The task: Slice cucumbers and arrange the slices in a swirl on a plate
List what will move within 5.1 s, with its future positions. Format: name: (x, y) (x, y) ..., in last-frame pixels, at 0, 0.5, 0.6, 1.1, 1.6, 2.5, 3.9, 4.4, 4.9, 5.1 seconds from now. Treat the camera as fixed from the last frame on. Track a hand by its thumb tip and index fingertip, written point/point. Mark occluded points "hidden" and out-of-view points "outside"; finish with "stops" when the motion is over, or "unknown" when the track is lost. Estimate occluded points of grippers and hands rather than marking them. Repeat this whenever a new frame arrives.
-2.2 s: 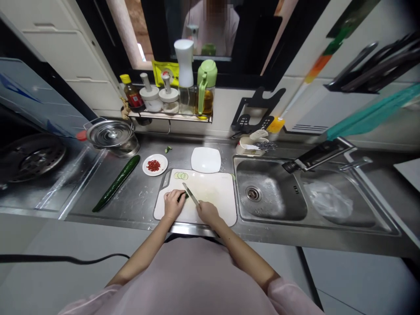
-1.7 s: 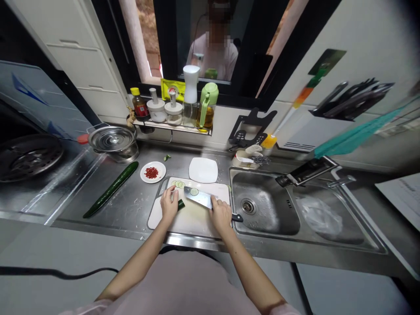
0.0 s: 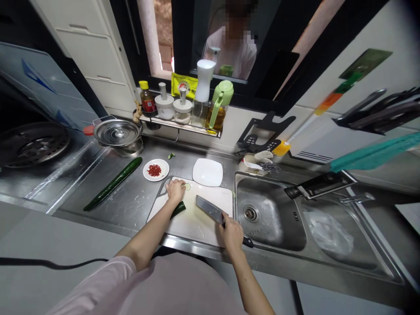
kitchen knife with black handle: (217, 214) (213, 214) (211, 211) (203, 210) (186, 216) (183, 212) (182, 209) stops
partly cut cucumber piece: (179, 208) (179, 208) (179, 208) (176, 209) (173, 210) (172, 211) (171, 211) (172, 210) stops
left hand: (184, 186)/(185, 185) (178, 187)/(179, 185) (179, 195)/(181, 192) (179, 212)/(178, 203) (176, 212)/(178, 206) stops
right hand: (223, 224)/(223, 213) (218, 218)/(219, 216) (216, 217)/(217, 215) (206, 217)/(205, 222) (191, 225)/(192, 225) (191, 225)/(188, 224) (189, 221)/(186, 221) (188, 219)/(185, 218) stops

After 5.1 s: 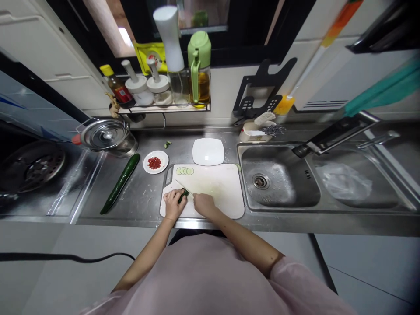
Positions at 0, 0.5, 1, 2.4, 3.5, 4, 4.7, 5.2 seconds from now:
kitchen knife with black handle: (188, 192) (206, 189) (214, 190) (222, 195) (209, 196) (195, 198) (191, 198) (190, 197)
thin cucumber slice: hidden hidden (205, 182) (194, 171) stops
left hand: (184, 196)/(184, 192) (184, 196)/(181, 187) (196, 184)/(196, 177) (191, 170)/(192, 170) (180, 194)/(181, 191) stops
right hand: (196, 199)/(195, 199) (212, 194)/(211, 192) (219, 199)/(219, 187) (229, 203)/(228, 194) (215, 200)/(215, 198) (203, 206)/(201, 202) (202, 209)/(199, 208) (201, 209)/(197, 207)

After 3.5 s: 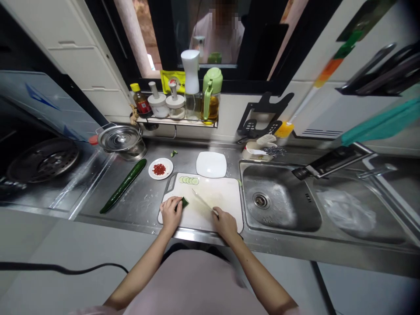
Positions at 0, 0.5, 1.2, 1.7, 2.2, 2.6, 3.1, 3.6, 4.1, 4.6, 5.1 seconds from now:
kitchen knife with black handle: (208, 207) (195, 207) (190, 206) (189, 205) (188, 203) (188, 202) (188, 202) (187, 200) stops
right hand: (214, 211)/(214, 210) (201, 216)/(200, 212) (200, 219)/(197, 218) (199, 218)/(196, 216) (197, 217)/(194, 214) (197, 215)/(194, 213) (197, 215)/(193, 213) (196, 214)/(192, 212) (196, 213)/(192, 211) (194, 211)/(191, 209) (194, 209)/(190, 208)

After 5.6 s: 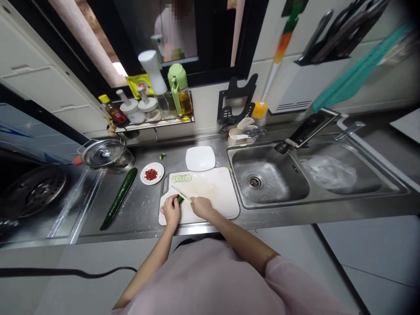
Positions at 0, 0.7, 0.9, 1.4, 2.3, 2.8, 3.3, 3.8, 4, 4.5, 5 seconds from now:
kitchen knife with black handle: (185, 196) (203, 190) (207, 190) (216, 196) (219, 197) (216, 197) (209, 197) (191, 200) (188, 201) (185, 200) (182, 199)
partly cut cucumber piece: (178, 199) (178, 201) (170, 207) (170, 207) hidden hidden (174, 200) (175, 200) stops
thin cucumber slice: hidden (195, 184) (197, 185) (200, 188) (191, 176) stops
left hand: (175, 199)/(177, 195) (175, 198)/(172, 192) (187, 190)/(186, 184) (196, 187)/(197, 188) (187, 176)/(189, 176) (180, 180)/(181, 178) (175, 201)/(175, 198) stops
right hand: (193, 202)/(192, 202) (210, 196)/(209, 184) (212, 197)/(210, 183) (221, 202)/(219, 190) (224, 203)/(225, 194) (221, 203)/(221, 193) (215, 202)/(215, 194) (197, 203)/(199, 208) (195, 207)/(195, 206) (195, 208)/(194, 209) (195, 210)/(192, 209)

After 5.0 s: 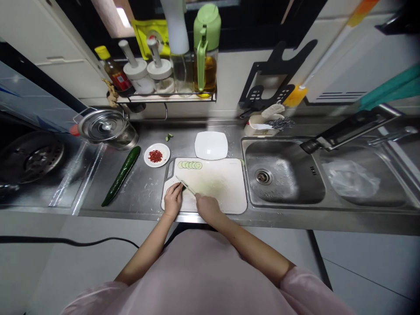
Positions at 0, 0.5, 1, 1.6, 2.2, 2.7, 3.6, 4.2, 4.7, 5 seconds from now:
kitchen knife with black handle: (189, 189) (189, 188) (187, 186) (187, 187) (187, 186) (186, 184) (191, 184) (208, 185) (217, 188) (220, 192)
partly cut cucumber piece: (182, 186) (182, 187) (182, 187) (182, 188) (183, 187) (182, 187) (181, 188) (181, 189) (176, 193) (176, 193)
left hand: (180, 190)/(183, 184) (180, 190)/(184, 185) (180, 190)/(184, 186) (180, 190)/(184, 186) (180, 190)/(184, 185) (180, 190)/(184, 184) (179, 189)/(181, 184) (176, 186)/(177, 181) (200, 181)/(201, 175) (206, 184)/(206, 183)
right hand: (201, 202)/(198, 200) (201, 202)/(197, 200) (198, 201)/(195, 199) (197, 200)/(194, 198) (195, 199)/(193, 197) (194, 195)/(191, 194) (198, 192)/(197, 191) (217, 192)/(214, 190) (225, 192)/(222, 182) (227, 195)/(223, 186)

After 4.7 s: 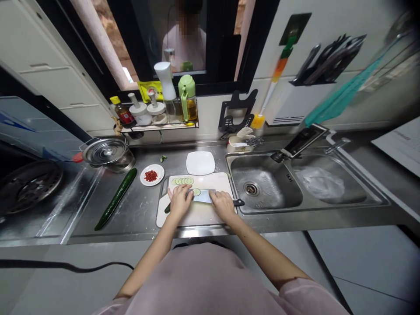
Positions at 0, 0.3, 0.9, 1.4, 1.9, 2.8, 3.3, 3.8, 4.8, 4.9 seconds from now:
kitchen knife with black handle: (207, 197) (210, 201) (215, 205) (214, 203) (211, 202) (190, 201) (184, 203) (181, 201) stops
partly cut cucumber piece: (169, 207) (169, 207) (169, 207) hidden hidden (174, 200) stops
thin cucumber slice: (196, 192) (199, 196) (194, 181) stops
left hand: (191, 191)/(192, 187) (196, 195)/(197, 194) (191, 181)/(192, 181) (192, 178)/(191, 180) (183, 176)/(184, 176) (175, 203)/(176, 198) (173, 202)/(176, 198) stops
right hand: (214, 200)/(210, 192) (216, 202)/(212, 196) (224, 212)/(221, 203) (223, 209)/(220, 201) (220, 206)/(217, 200) (196, 207)/(198, 208) (191, 211)/(193, 212) (193, 212)/(190, 211) (189, 211)/(186, 210) (189, 211)/(187, 210)

